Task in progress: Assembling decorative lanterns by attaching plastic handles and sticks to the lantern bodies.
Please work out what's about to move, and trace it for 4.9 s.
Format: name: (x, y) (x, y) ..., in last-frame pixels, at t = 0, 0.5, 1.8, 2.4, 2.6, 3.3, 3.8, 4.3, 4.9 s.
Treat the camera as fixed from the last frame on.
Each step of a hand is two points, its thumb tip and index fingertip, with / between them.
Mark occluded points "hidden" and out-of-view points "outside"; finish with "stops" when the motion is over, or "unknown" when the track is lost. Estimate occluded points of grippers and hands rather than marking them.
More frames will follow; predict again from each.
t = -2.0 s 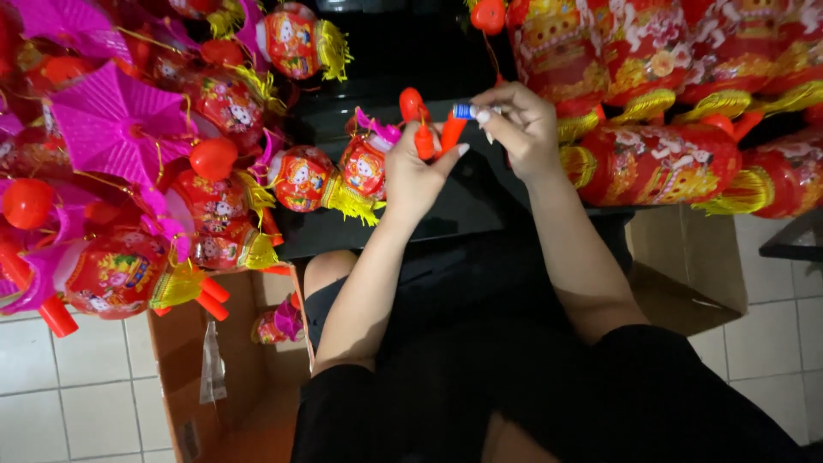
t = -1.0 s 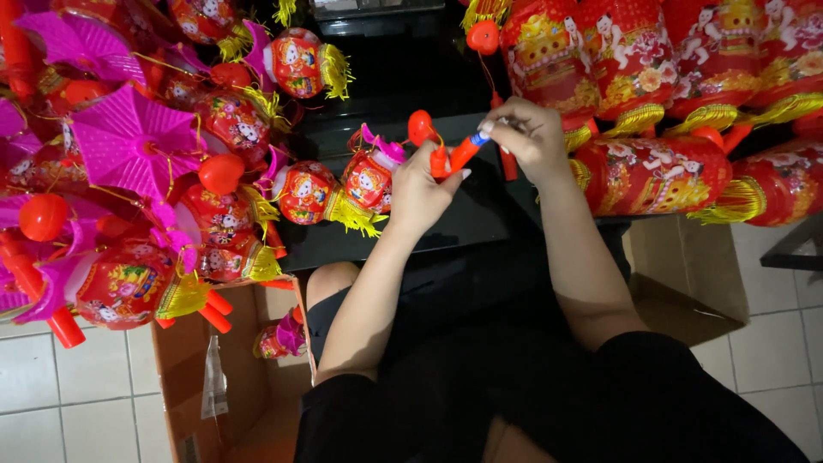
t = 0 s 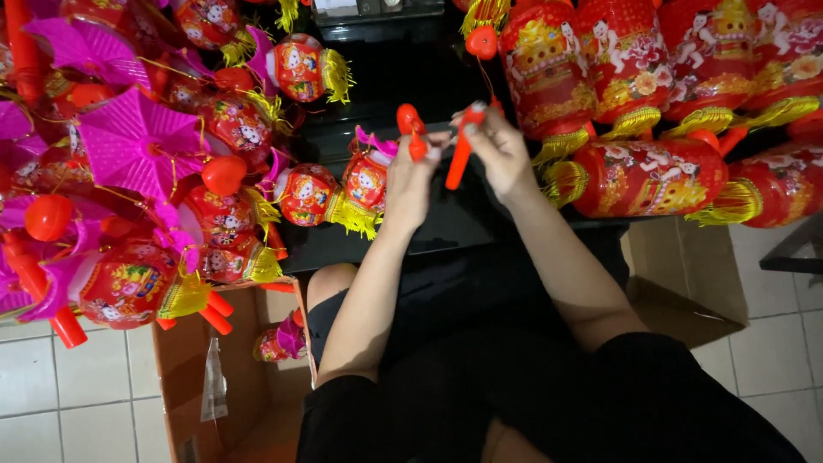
red plastic handle tube: (460, 154) (447, 176) (455, 156) (455, 163) (451, 158) (452, 160) (458, 162) (451, 159) (457, 161)
left hand: (438, 145)/(441, 141) (415, 131)/(419, 118) (432, 137)/(429, 122) (431, 139)/(430, 123) (430, 141)/(424, 116) stops
right hand: (471, 123)/(462, 116) (446, 169)/(438, 151) (441, 166)/(446, 146) (451, 159)/(449, 154) (444, 175)/(450, 156) (456, 156)/(454, 143) (449, 169)/(447, 158) (449, 175)/(453, 156) (446, 170)/(450, 147)

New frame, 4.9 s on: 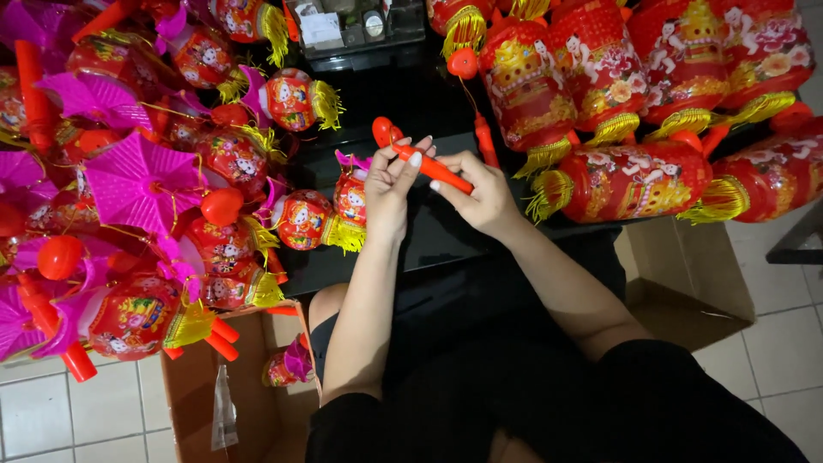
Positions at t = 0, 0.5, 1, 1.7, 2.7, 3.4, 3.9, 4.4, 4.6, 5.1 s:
small round red lantern with magenta roof and heart cord: (351, 194) (351, 194) (351, 194) (351, 194) (351, 194) (351, 194) (351, 194) (396, 178) (396, 174) (404, 179)
red plastic handle tube: (445, 176) (451, 173) (451, 178) (459, 192) (449, 188) (445, 177) (455, 175) (472, 155) (473, 158) (474, 161)
left hand: (418, 157)/(409, 139) (413, 154)/(404, 141) (424, 162)/(413, 145) (428, 168)/(419, 139) (421, 165)/(413, 140) (423, 165)/(410, 144) (427, 168)/(413, 146) (426, 200)/(376, 133) (424, 204)/(371, 143) (425, 172)/(390, 161)
right hand: (435, 185)/(438, 163) (441, 177)/(439, 159) (443, 181)/(439, 171) (448, 176)/(442, 185) (446, 173)/(440, 184) (429, 194)/(443, 157) (456, 162)/(442, 166) (473, 143)/(461, 149) stops

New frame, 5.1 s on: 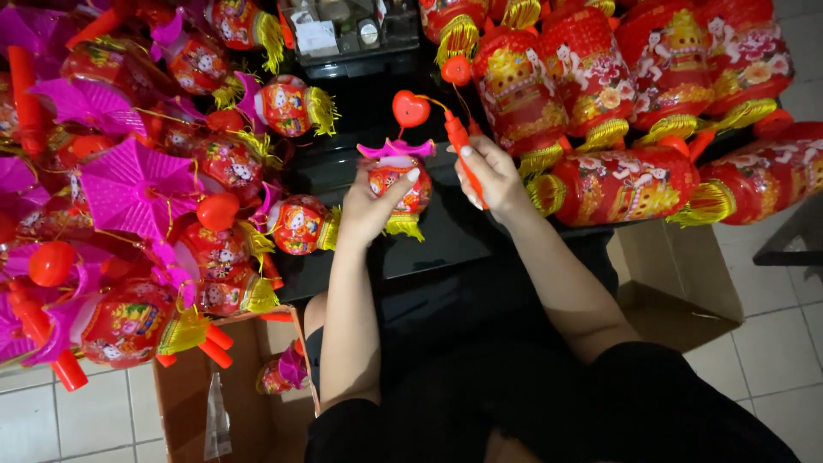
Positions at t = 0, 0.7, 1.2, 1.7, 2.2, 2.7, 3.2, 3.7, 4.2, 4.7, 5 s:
small round red lantern with magenta roof and heart cord: (400, 184) (421, 184) stops
left hand: (421, 176)/(386, 166) (418, 183)/(416, 166) (421, 180)/(425, 163) (422, 180)/(427, 165) (421, 179)/(426, 167) (419, 179)/(420, 161) (417, 177)/(424, 164) (415, 178)/(423, 163) (413, 177)/(422, 167) (415, 178)/(419, 164) (412, 174)/(416, 163)
right hand: (467, 149)/(453, 150) (471, 151)/(452, 159) (477, 145)/(456, 160) (481, 143)/(458, 161) (479, 144)/(456, 162) (480, 143)/(454, 156) (488, 143)/(452, 152) (485, 144)/(456, 155) (485, 144)/(459, 159) (483, 145)/(459, 160) (478, 147)/(456, 158)

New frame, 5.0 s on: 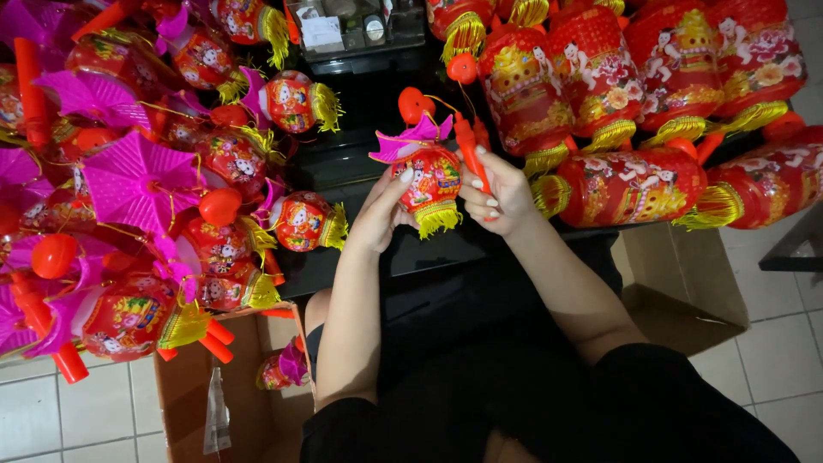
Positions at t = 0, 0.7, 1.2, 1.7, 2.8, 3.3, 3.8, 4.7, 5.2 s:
small round red lantern with magenta roof and heart cord: (427, 177) (424, 175) (426, 178) (426, 178) (431, 238) (441, 259) (432, 251) (399, 211) (399, 210)
red plastic handle tube: (473, 159) (474, 161) (475, 161) (476, 160) (488, 215) (483, 229) (472, 231) (473, 210) (468, 211)
left hand: (413, 171)/(418, 160) (413, 170)/(415, 160) (415, 172)/(423, 164) (413, 175)/(423, 168) (444, 266)/(427, 195) (433, 284)/(444, 292) (413, 267)/(422, 258) (401, 201)/(384, 206) (382, 194)/(393, 208)
right hand: (480, 145)/(458, 156) (486, 140)/(450, 146) (482, 144)/(458, 158) (484, 143)/(463, 159) (468, 222)/(468, 196) (514, 287)/(478, 277) (496, 265)/(461, 252) (466, 183)/(450, 195) (461, 187)/(447, 196)

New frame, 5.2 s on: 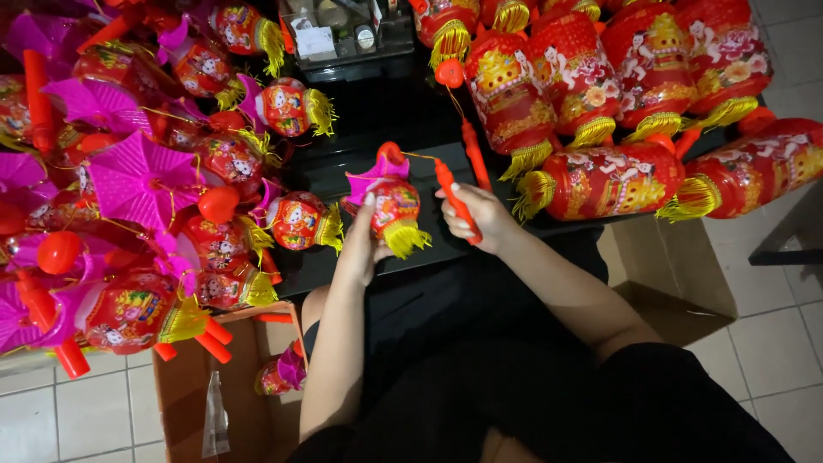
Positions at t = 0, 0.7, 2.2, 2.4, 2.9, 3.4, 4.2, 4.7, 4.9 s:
small round red lantern with magenta roof and heart cord: (392, 207) (408, 215) (385, 230) (383, 219) (351, 212) stops
red plastic handle tube: (459, 208) (461, 207) (451, 228) (453, 187) (463, 192) (456, 208) (438, 185) (447, 185) (447, 183)
left hand: (376, 192)/(388, 207) (368, 203)/(428, 219) (410, 237)/(376, 187) (406, 226)/(365, 203) (485, 250)/(457, 265) (433, 185)/(439, 170) (409, 176)/(414, 161) (406, 170)/(412, 161) (401, 169)/(408, 160)
right hand: (452, 186)/(439, 195) (463, 180)/(442, 199) (447, 213)/(433, 207) (446, 168)/(439, 162) (459, 171)/(445, 187) (452, 193)/(442, 206) (456, 187)/(453, 191) (454, 194)/(463, 200) (452, 195)/(463, 187)

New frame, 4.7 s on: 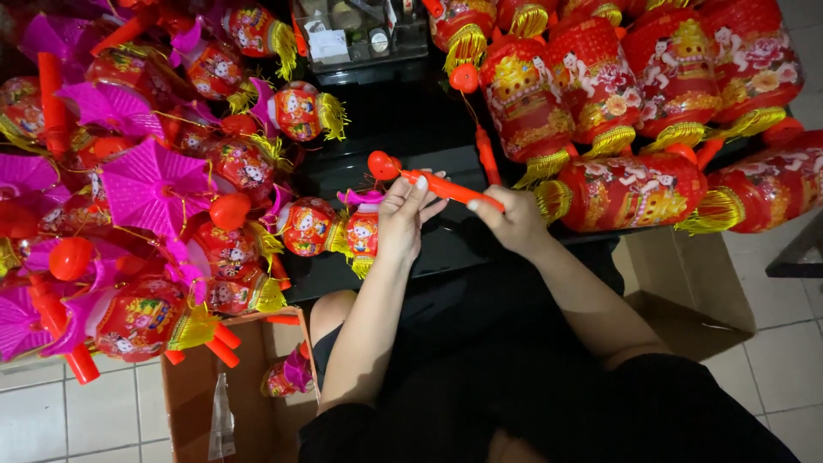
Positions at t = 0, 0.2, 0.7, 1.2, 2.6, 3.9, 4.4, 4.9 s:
red plastic handle tube: (464, 195) (465, 193) (464, 191) (466, 187) (470, 185) (467, 196) (449, 240) (488, 187)
blue and white batteries: hidden hidden hidden hidden hidden hidden (430, 202) (451, 229)
left hand: (423, 179)/(429, 170) (419, 178)/(424, 168) (418, 179)/(423, 169) (421, 179)/(425, 169) (427, 176)/(434, 172) (420, 170)/(431, 177) (419, 177)/(434, 184) (459, 187)/(475, 203)
right hand: (471, 204)/(480, 211) (469, 205)/(481, 196) (478, 200)/(484, 201) (473, 195)/(489, 186) (470, 193)/(482, 181) (472, 203)/(474, 194) (445, 257)/(441, 236) (513, 161)/(500, 157)

